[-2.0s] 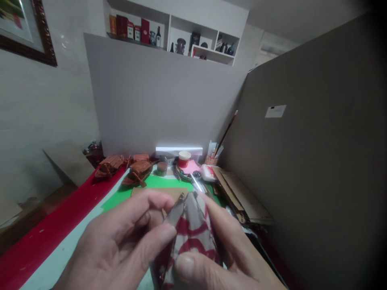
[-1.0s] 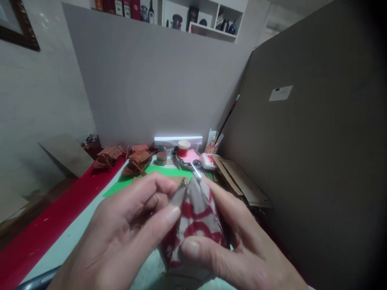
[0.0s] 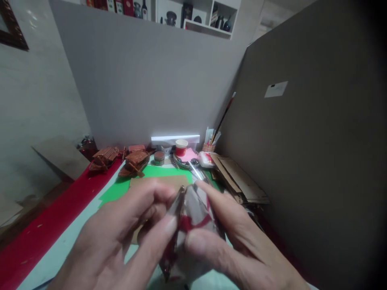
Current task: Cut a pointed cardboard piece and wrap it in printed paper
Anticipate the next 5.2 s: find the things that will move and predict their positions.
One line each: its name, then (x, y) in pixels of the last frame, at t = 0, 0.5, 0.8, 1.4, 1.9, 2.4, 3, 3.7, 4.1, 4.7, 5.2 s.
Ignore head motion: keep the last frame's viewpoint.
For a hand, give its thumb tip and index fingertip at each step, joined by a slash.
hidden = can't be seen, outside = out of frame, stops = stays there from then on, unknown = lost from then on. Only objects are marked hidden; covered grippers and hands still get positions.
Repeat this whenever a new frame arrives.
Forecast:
cardboard hull with red-and-white printed paper: (191, 234) (198, 241) (199, 247) (191, 254) (191, 253) (188, 258) (188, 261) (194, 253) (193, 246) (199, 238) (210, 246)
left hand: (179, 205)/(181, 200) (184, 217)/(212, 218) (185, 217)/(195, 257) unknown
right hand: (180, 239)/(177, 233) (190, 233)/(185, 262) (188, 240)/(185, 274) (185, 241)/(183, 271) (184, 245)/(195, 270) (179, 254)/(176, 286) (182, 256)/(214, 277) (181, 230)/(189, 244) (181, 215)/(193, 229) (189, 189)/(207, 204) (208, 176)/(210, 202)

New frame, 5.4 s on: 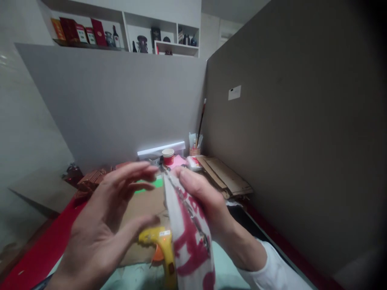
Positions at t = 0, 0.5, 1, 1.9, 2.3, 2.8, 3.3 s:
cardboard hull with red-and-white printed paper: (189, 235) (153, 225) (138, 249) (161, 236) (158, 229) (161, 230) (158, 236)
left hand: (158, 203)/(149, 169) (121, 227)/(141, 205) (106, 244)/(131, 215) (148, 230)/(163, 232) (134, 226)/(145, 211) (139, 232)/(161, 233) (136, 233)/(155, 218)
right hand: (175, 172)/(178, 193) (167, 199)/(159, 196) (189, 209)/(161, 204) (179, 212)/(159, 200) (176, 213)/(163, 197) (170, 216)/(163, 196) (176, 214)/(167, 193)

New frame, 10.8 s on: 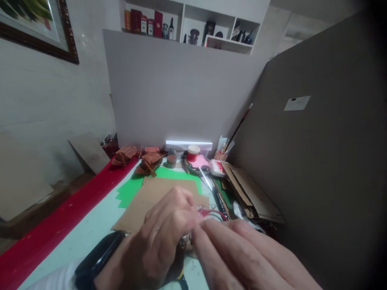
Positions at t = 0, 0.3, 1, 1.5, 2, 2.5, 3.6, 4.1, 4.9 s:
cardboard hull with red-and-white printed paper: (187, 239) (193, 238) (178, 239) (181, 240) (180, 239) (181, 236) (191, 239) (181, 246) (179, 240)
right hand: (213, 250)/(188, 239) (203, 222)/(204, 216) (241, 203)/(231, 226) (213, 199)/(201, 196) (232, 199)/(236, 226) (201, 198)/(197, 199) (197, 203)/(196, 208) (203, 208)/(198, 212) (193, 215)/(202, 212)

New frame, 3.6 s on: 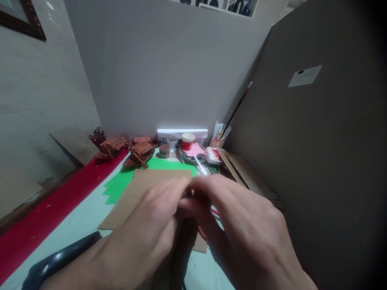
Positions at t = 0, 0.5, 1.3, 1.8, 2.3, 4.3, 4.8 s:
cardboard hull with red-and-white printed paper: (181, 246) (168, 257) (164, 251) (165, 237) (166, 227) hidden hidden
left hand: (186, 199)/(200, 205) (183, 204)/(201, 215) (190, 197)/(188, 214) (185, 177)/(191, 192) (176, 171)/(183, 162) unknown
right hand: (188, 200)/(188, 206) (196, 204)/(190, 212) (184, 216)/(195, 211) (188, 198)/(177, 204) (194, 185)/(192, 203) unknown

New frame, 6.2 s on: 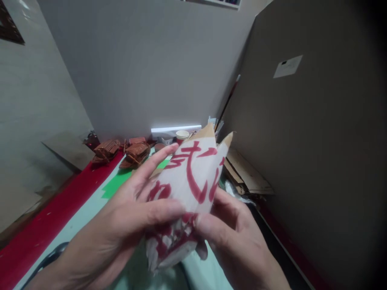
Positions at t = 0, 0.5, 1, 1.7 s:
cardboard hull with red-and-white printed paper: (184, 195) (194, 200) (197, 194) (180, 175)
left hand: (186, 204)/(172, 151) (202, 209)/(188, 159) (196, 207)/(188, 170) (175, 183)/(165, 153)
right hand: (191, 212)/(183, 196) (198, 221)/(190, 216) (195, 213)/(196, 219) (186, 218)/(195, 217)

